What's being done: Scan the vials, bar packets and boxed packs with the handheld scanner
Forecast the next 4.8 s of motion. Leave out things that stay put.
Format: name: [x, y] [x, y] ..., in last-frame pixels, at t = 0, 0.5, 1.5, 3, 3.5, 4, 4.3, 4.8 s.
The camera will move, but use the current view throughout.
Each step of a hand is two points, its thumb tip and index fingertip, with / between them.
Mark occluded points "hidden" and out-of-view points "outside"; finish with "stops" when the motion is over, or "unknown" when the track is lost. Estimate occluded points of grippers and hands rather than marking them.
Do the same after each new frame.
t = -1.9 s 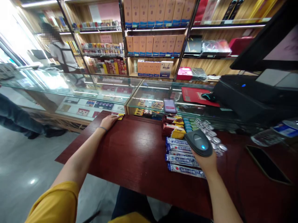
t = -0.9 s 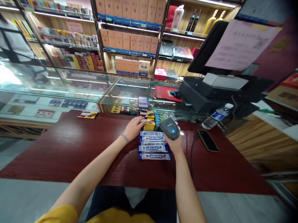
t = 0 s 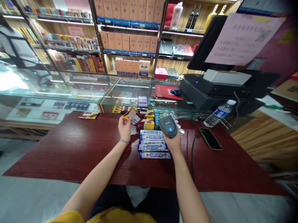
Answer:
gray handheld barcode scanner: [168, 126] [149, 133] [159, 131] [165, 128] [167, 127] [168, 126] [164, 127] [150, 133]
maroon and yellow packet: [132, 116] [128, 116] [97, 106] [88, 115] stops
maroon and yellow packet: hidden hidden hidden hidden hidden [146, 123] [131, 116] [124, 116]
left hand: [131, 118]/[128, 117] [126, 118]/[124, 118] [96, 110]/[97, 107] [94, 119]/[98, 113] [141, 125]/[147, 121] [147, 128]/[151, 125] [132, 120]/[130, 117] [124, 119]/[122, 118]
right hand: [162, 133]/[168, 126] [150, 142]/[150, 130] [156, 137]/[160, 129] [160, 133]/[166, 125] [162, 133]/[167, 126] [162, 132]/[167, 125] [160, 134]/[165, 126] [151, 140]/[152, 130]

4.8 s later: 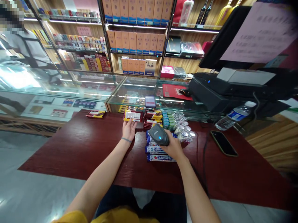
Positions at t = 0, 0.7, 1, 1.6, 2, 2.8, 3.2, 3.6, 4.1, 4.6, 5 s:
gray handheld barcode scanner: [159, 134] [165, 133] [173, 131] [177, 132] [177, 131] [177, 129] [175, 128] [176, 129] [162, 132] [159, 135] [164, 132]
maroon and yellow packet: [133, 116] [128, 111] [108, 107] [95, 113] stops
maroon and yellow packet: hidden hidden hidden hidden hidden hidden [154, 123] [155, 121] [136, 116] [135, 115] [132, 111]
left hand: [131, 119]/[130, 117] [127, 114]/[126, 113] [105, 109]/[104, 107] [93, 117]/[98, 114] [95, 118]/[100, 115] [150, 124]/[154, 120] [155, 129]/[161, 125] [153, 125]/[156, 121] [134, 119]/[131, 118] [133, 118]/[131, 118] [130, 114]/[128, 113]
right hand: [160, 142]/[160, 132] [163, 140]/[166, 132] [168, 137]/[173, 130] [170, 136]/[176, 130] [171, 136]/[177, 130] [171, 135]/[177, 128] [170, 135]/[175, 129] [170, 135]/[176, 128] [162, 140]/[164, 129] [160, 143]/[160, 133] [163, 140]/[164, 131]

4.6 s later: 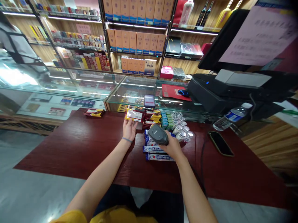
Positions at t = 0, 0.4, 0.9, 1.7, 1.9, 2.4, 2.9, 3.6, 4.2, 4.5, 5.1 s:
gray handheld barcode scanner: [158, 134] [162, 132] [167, 131] [172, 131] [172, 131] [175, 130] [175, 129] [175, 129] [159, 134] [159, 135] [164, 131]
maroon and yellow packet: [135, 115] [131, 111] [99, 104] [94, 111] stops
maroon and yellow packet: hidden hidden hidden hidden hidden hidden [153, 124] [151, 121] [134, 116] [134, 115] [130, 111]
left hand: [132, 118]/[130, 117] [129, 114]/[127, 112] [97, 107]/[96, 105] [92, 116]/[98, 113] [93, 116]/[98, 113] [111, 114]/[113, 110] [153, 128]/[159, 125] [148, 123]/[149, 120] [133, 118]/[130, 118] [133, 118]/[130, 118] [127, 113]/[125, 113]
right hand: [159, 143]/[159, 133] [162, 140]/[163, 131] [164, 138]/[167, 131] [167, 137]/[172, 129] [167, 137]/[171, 130] [169, 136]/[174, 127] [170, 135]/[174, 126] [170, 136]/[175, 127] [160, 142]/[161, 131] [160, 143]/[160, 134] [162, 140]/[164, 131]

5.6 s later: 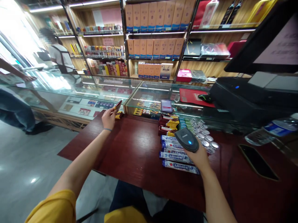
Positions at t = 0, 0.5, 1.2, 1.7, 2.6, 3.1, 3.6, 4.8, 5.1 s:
gray handheld barcode scanner: [187, 140] [190, 140] [190, 140] [193, 138] [193, 138] [194, 137] [183, 138] [183, 141] [185, 141]
maroon and yellow packet: [117, 107] [115, 114] [116, 113] [114, 113] [114, 113] [114, 113] [114, 113] [114, 113] hidden
maroon and yellow packet: hidden hidden hidden hidden [169, 130] [168, 126] [151, 120] [140, 112] [119, 111]
left hand: [115, 111]/[115, 108] [112, 117]/[116, 115] [112, 117]/[117, 114] [122, 118]/[125, 113] [170, 134]/[175, 132] [166, 129]/[169, 126] [152, 123]/[149, 122] [138, 115]/[136, 113] [118, 114]/[119, 113]
right hand: [183, 146]/[186, 138] [184, 146]/[189, 137] [185, 147]/[189, 139] [187, 145]/[192, 135] [188, 144]/[193, 134] [188, 144]/[194, 135] [181, 147]/[185, 137] stops

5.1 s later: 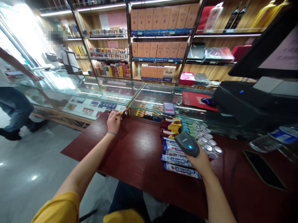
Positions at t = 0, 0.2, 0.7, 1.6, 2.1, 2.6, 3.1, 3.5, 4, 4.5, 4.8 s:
gray handheld barcode scanner: [187, 144] [188, 143] [190, 144] [193, 142] [195, 141] [194, 141] [193, 140] [190, 141] [184, 144] [187, 143] [188, 143]
maroon and yellow packet: hidden hidden hidden hidden [171, 133] [171, 134] [170, 128] [163, 120] [160, 120] [156, 116] [142, 116]
left hand: [120, 115]/[121, 113] [113, 115]/[116, 113] [116, 116]/[119, 114] [128, 118]/[130, 114] [170, 135]/[174, 132] [171, 138]/[176, 135] [167, 130]/[169, 128] [161, 123]/[159, 124] [160, 123]/[157, 125] [157, 119]/[153, 121] [139, 121]/[140, 118]
right hand: [184, 151]/[186, 141] [184, 151]/[187, 142] [186, 149]/[189, 142] [187, 149]/[192, 138] [190, 148]/[195, 137] [189, 148]/[194, 137] [188, 148]/[193, 140] [187, 149]/[191, 141] [182, 152]/[184, 145] [185, 151]/[187, 141] [185, 150]/[188, 141]

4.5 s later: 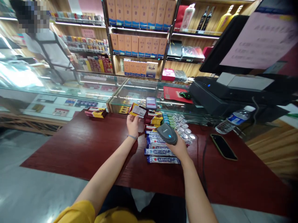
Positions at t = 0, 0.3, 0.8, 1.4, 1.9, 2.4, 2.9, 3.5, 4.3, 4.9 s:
gray handheld barcode scanner: [167, 134] [168, 134] [170, 134] [171, 134] [173, 132] [174, 131] [173, 131] [174, 131] [164, 134] [160, 138]
maroon and yellow packet: [138, 111] [123, 112] [92, 125] [92, 122] stops
maroon and yellow packet: hidden hidden hidden hidden hidden [153, 129] [153, 129] [153, 125] [135, 117] [134, 117]
left hand: [138, 115]/[135, 116] [120, 117]/[120, 115] [90, 127]/[92, 127] [92, 125]/[96, 124] [106, 125]/[109, 121] [150, 129]/[153, 127] [152, 131]/[154, 130] [149, 127]/[151, 127] [137, 122]/[134, 123] [136, 122]/[133, 123]
right hand: [166, 142]/[168, 132] [166, 141]/[168, 132] [166, 140]/[170, 132] [166, 141]/[170, 131] [169, 138]/[173, 130] [170, 138]/[174, 128] [169, 138]/[173, 129] [169, 138]/[174, 128] [163, 142]/[166, 131] [160, 146]/[160, 136]

